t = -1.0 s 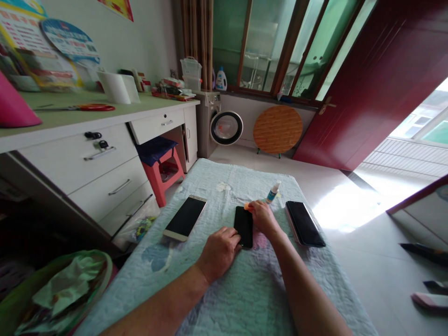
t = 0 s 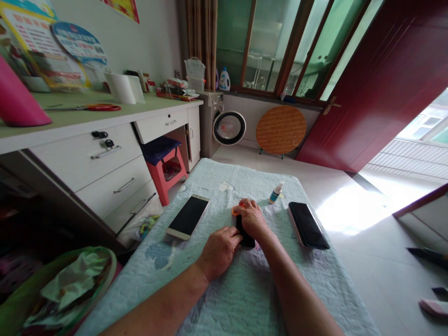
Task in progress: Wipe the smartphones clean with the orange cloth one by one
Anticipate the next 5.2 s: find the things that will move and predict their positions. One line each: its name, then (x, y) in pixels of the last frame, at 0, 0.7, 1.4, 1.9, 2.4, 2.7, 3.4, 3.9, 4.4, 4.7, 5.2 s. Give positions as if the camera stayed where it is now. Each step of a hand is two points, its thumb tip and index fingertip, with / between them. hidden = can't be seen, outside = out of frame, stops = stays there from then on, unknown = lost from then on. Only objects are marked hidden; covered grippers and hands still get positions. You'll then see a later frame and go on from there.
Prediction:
orange cloth: (236, 211) (234, 213) (248, 205) (235, 217) (237, 231) (239, 242) (254, 219) (249, 247) (247, 248) (240, 247) (239, 246)
left hand: (241, 243)/(243, 244) (242, 243)/(241, 246) (240, 244)/(241, 246) (239, 243)/(241, 238) (239, 244)/(238, 212) (237, 245)/(246, 225) (238, 245)/(245, 232) (234, 241)/(242, 229) (231, 235)/(240, 229) (231, 234)/(241, 229) (233, 234)/(241, 226)
right hand: (240, 215)/(232, 215) (240, 214)/(232, 214) (253, 211)/(247, 211) (240, 218)/(232, 218) (235, 237)/(230, 240) (244, 240)/(234, 245) (260, 225)/(253, 225) (256, 243)/(250, 250) (249, 245)/(245, 244) (241, 243)/(241, 244) (234, 239)/(230, 233)

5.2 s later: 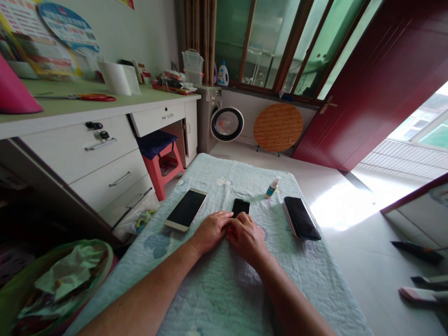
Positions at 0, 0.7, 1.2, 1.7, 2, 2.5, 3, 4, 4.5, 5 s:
orange cloth: (236, 238) (235, 237) (251, 234) (242, 223) (235, 231) (242, 218) (246, 212) (244, 207) (232, 210) (247, 206)
left hand: (230, 226)/(239, 218) (224, 226)/(237, 222) (228, 228)/(237, 222) (233, 234)/(236, 221) (233, 232)/(236, 215) (236, 234)/(237, 222) (236, 234)/(238, 221) (237, 237)/(238, 225) (237, 235)/(237, 227) (233, 235)/(236, 228)
right hand: (231, 231)/(227, 226) (238, 234)/(239, 234) (252, 229)/(250, 229) (244, 220)/(242, 224) (235, 227)/(233, 235) (244, 216)/(239, 219) (247, 214)/(243, 218) (247, 208)/(244, 215) (235, 212)/(232, 219) (249, 208)/(243, 210)

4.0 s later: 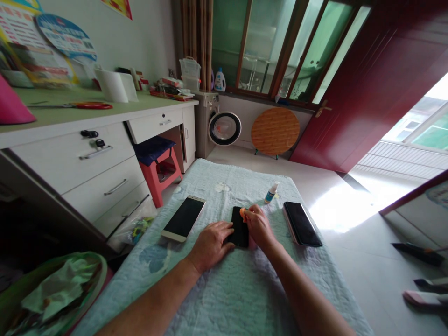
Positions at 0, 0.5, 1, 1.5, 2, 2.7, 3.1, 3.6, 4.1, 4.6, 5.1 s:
orange cloth: (244, 214) (231, 218) (246, 213) (235, 222) (245, 213) (240, 212) (249, 213) (243, 227) (232, 241) (249, 241) (257, 236)
left hand: (237, 246)/(237, 233) (236, 244)/(236, 236) (232, 244)/(235, 236) (236, 243)/(236, 233) (232, 241)/(238, 236) (236, 241)/(248, 240) (234, 243)/(243, 240) (238, 243)/(242, 240) (233, 242)/(240, 218) (234, 243)/(241, 238) (241, 250)/(237, 224)
right hand: (246, 215)/(243, 223) (234, 219)/(231, 226) (249, 215)/(243, 216) (237, 229)/(233, 229) (247, 220)/(242, 219) (235, 222)/(230, 213) (251, 216)/(246, 215) (247, 229)/(242, 232) (236, 242)/(231, 248) (254, 239)/(250, 246) (253, 223)/(250, 227)

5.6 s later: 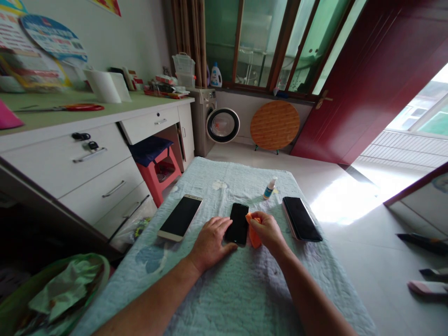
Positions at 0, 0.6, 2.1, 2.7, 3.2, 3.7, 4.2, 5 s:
orange cloth: (253, 231) (235, 233) (245, 217) (237, 227) (237, 232) (237, 237) (235, 240) (233, 238)
right hand: (249, 217)/(247, 221) (240, 229)/(234, 235) (250, 221)/(242, 218) (242, 227)/(234, 230) (243, 233)/(236, 239) (238, 235)/(235, 240) (238, 239)/(234, 244) (235, 236)/(232, 241)

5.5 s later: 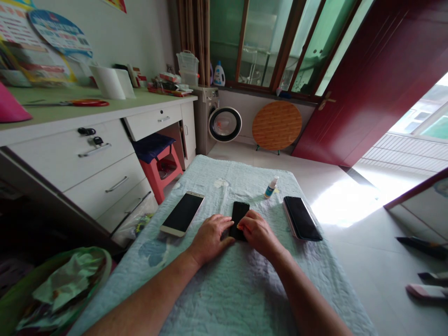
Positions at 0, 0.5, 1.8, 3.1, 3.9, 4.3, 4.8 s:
orange cloth: (239, 227) (243, 218) (236, 221) hidden (233, 204) hidden hidden
left hand: (239, 241)/(236, 224) (238, 241)/(237, 224) (236, 239)/(241, 238) stops
right hand: (245, 227)/(238, 230) (247, 221)/(240, 223) (241, 219)/(234, 223) (233, 218)/(228, 225) (234, 205)/(230, 208) (230, 220)/(229, 222) (230, 227)/(229, 228)

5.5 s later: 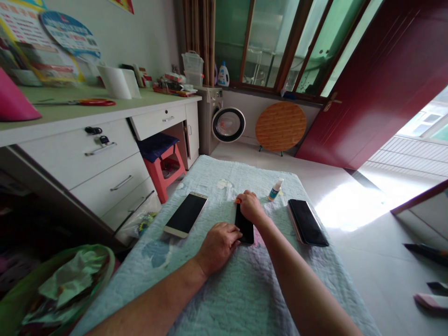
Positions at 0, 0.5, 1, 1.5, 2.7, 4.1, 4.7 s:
orange cloth: (237, 201) (251, 201) (255, 206) (256, 224) (250, 252) (252, 240) (268, 257)
left hand: (240, 241)/(244, 237) (240, 241)/(244, 238) (240, 241)/(245, 238) (240, 241)/(245, 239) (237, 240)/(244, 237) (230, 236)/(242, 234) (237, 240)/(242, 233)
right hand: (241, 200)/(237, 202) (251, 202)/(248, 204) (257, 205)/(254, 209) (259, 223)/(255, 229) (254, 253)/(248, 258) (255, 239)/(253, 244) (263, 245)/(254, 235)

